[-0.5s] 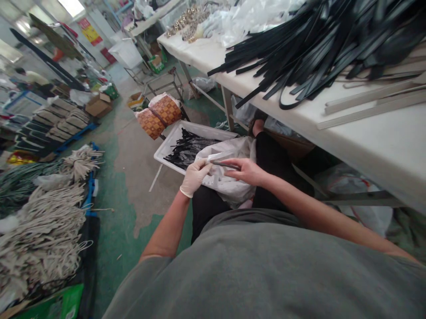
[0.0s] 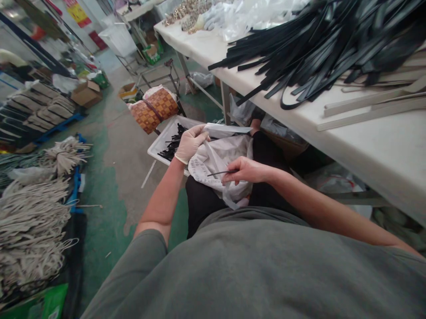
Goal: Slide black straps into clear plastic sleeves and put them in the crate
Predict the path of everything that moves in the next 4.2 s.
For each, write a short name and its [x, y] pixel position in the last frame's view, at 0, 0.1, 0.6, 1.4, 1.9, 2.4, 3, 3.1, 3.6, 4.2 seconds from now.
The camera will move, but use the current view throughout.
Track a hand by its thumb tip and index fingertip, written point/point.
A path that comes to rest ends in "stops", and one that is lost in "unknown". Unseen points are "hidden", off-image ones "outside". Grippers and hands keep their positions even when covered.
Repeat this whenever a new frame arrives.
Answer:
black strap: [224, 173] [224, 177] [230, 166] [237, 157] [248, 154] [243, 177] [246, 177] [246, 177] [235, 172] [188, 197]
clear plastic sleeve: [212, 146] [212, 150] [214, 152] [239, 179] [238, 174] [228, 161] [233, 166] [233, 166] [229, 165] [145, 201]
left hand: [209, 132]/[211, 128] [208, 129]/[209, 126] [200, 123]/[203, 130] [239, 180]/[239, 185] [239, 177]/[238, 179] [233, 161]/[234, 162] [232, 163]/[237, 161] [232, 162]/[237, 161] [233, 167]/[236, 170] [172, 197]/[175, 195]
right hand: [222, 183]/[222, 185] [223, 185]/[224, 187] [225, 178]/[229, 180] [232, 165]/[233, 167] [241, 161]/[241, 170] [241, 185]/[244, 199] [243, 184]/[245, 198] [243, 185]/[244, 199] [233, 181]/[235, 194] [201, 197]/[205, 201]

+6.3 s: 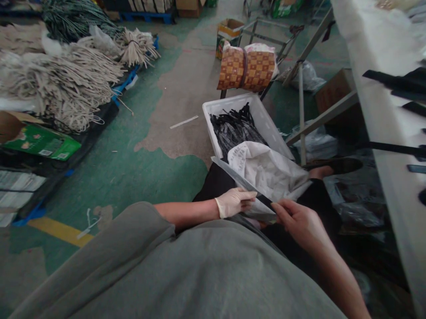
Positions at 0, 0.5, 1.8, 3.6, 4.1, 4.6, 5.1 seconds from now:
black strap: [263, 198] [287, 215] [261, 230] hidden hidden hidden hidden
clear plastic sleeve: [233, 175] [233, 170] [261, 233] hidden hidden hidden hidden
black strap: [422, 196] [422, 196] [422, 196] [422, 199] [366, 227] [305, 240] [301, 235]
left hand: [261, 194]/[253, 196] [250, 183]/[248, 185] [284, 197]/[287, 199] [240, 152]/[239, 148] [315, 186]/[326, 193] [326, 249]/[328, 252] [310, 248]/[319, 241]
right hand: [268, 202]/[273, 216] [316, 286]/[312, 242] [349, 208]/[329, 200] outside [360, 220]/[351, 219] [305, 273]/[303, 276] [309, 247]/[291, 242]

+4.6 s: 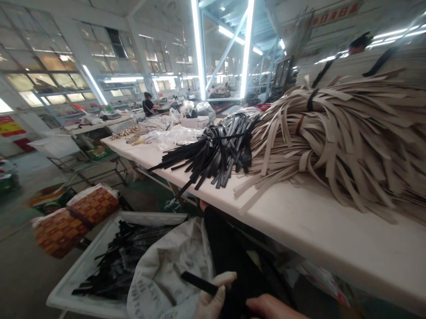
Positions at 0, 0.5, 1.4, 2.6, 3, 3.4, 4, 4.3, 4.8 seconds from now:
black strap: [223, 293] [215, 294] [222, 262] [158, 253] [173, 245] outside outside outside outside
clear plastic sleeve: hidden hidden hidden [182, 294] [96, 302] outside outside outside outside
left hand: [223, 287]/[231, 280] [221, 309]/[221, 283] [173, 288]/[177, 289] outside [76, 301]/[84, 302] outside outside outside outside
right hand: outside [224, 302]/[224, 315] [225, 267]/[222, 273] [167, 257]/[164, 264] [181, 255]/[175, 255] [192, 317]/outside outside outside/[163, 310] outside

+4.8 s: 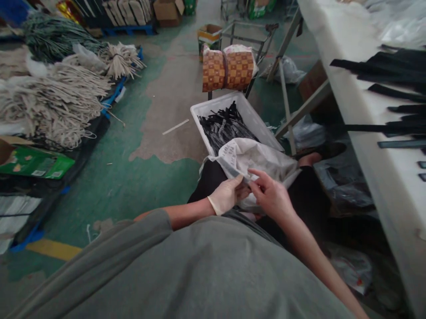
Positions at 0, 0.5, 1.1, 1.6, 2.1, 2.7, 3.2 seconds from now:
black strap: [245, 179] [248, 183] [281, 195] [264, 191] [275, 211] [244, 218] [312, 204]
clear plastic sleeve: [221, 163] [208, 163] [215, 162] [219, 164] [251, 196] [249, 220] [295, 213]
left hand: [241, 173]/[244, 177] [232, 168]/[235, 172] [228, 163]/[232, 164] [239, 172]/[246, 175] [211, 160]/[221, 164] [268, 203]/[269, 208] unknown
right hand: [256, 185]/[252, 173] [254, 185]/[253, 173] [310, 240]/[308, 216] [286, 207]/[273, 202] [314, 217]/[306, 213] [314, 179]/[299, 175] [349, 180]/[333, 174]

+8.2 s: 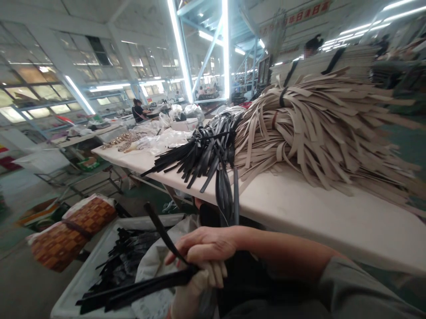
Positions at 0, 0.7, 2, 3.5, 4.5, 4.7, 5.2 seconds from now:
bunch of black straps: [203, 273] [210, 283] [206, 258] [222, 270] [203, 273] [205, 268] [207, 256]
left hand: [196, 257]/[195, 270] [187, 249]/[190, 246] [193, 241]/[193, 238] [202, 247]/[206, 248] unknown
right hand: [183, 262]/[171, 267] [219, 175]/[212, 175] [210, 200]/[203, 191] [264, 253]/[263, 257] [206, 291]/[212, 308] [206, 285]/[213, 297] [203, 264]/[210, 274]

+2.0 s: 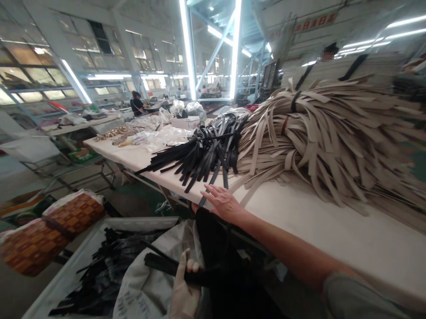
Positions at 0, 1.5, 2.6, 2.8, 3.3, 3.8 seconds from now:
bunch of black straps: [203, 278] [222, 298] [198, 297] [201, 290] [203, 274] [218, 273]
left hand: [189, 256]/[189, 251] [200, 267]/[205, 268] unknown
right hand: [210, 209]/[204, 198] [267, 273]/[265, 277] outside [202, 313]/outside [199, 286]/[206, 297] [207, 262]/[204, 265]

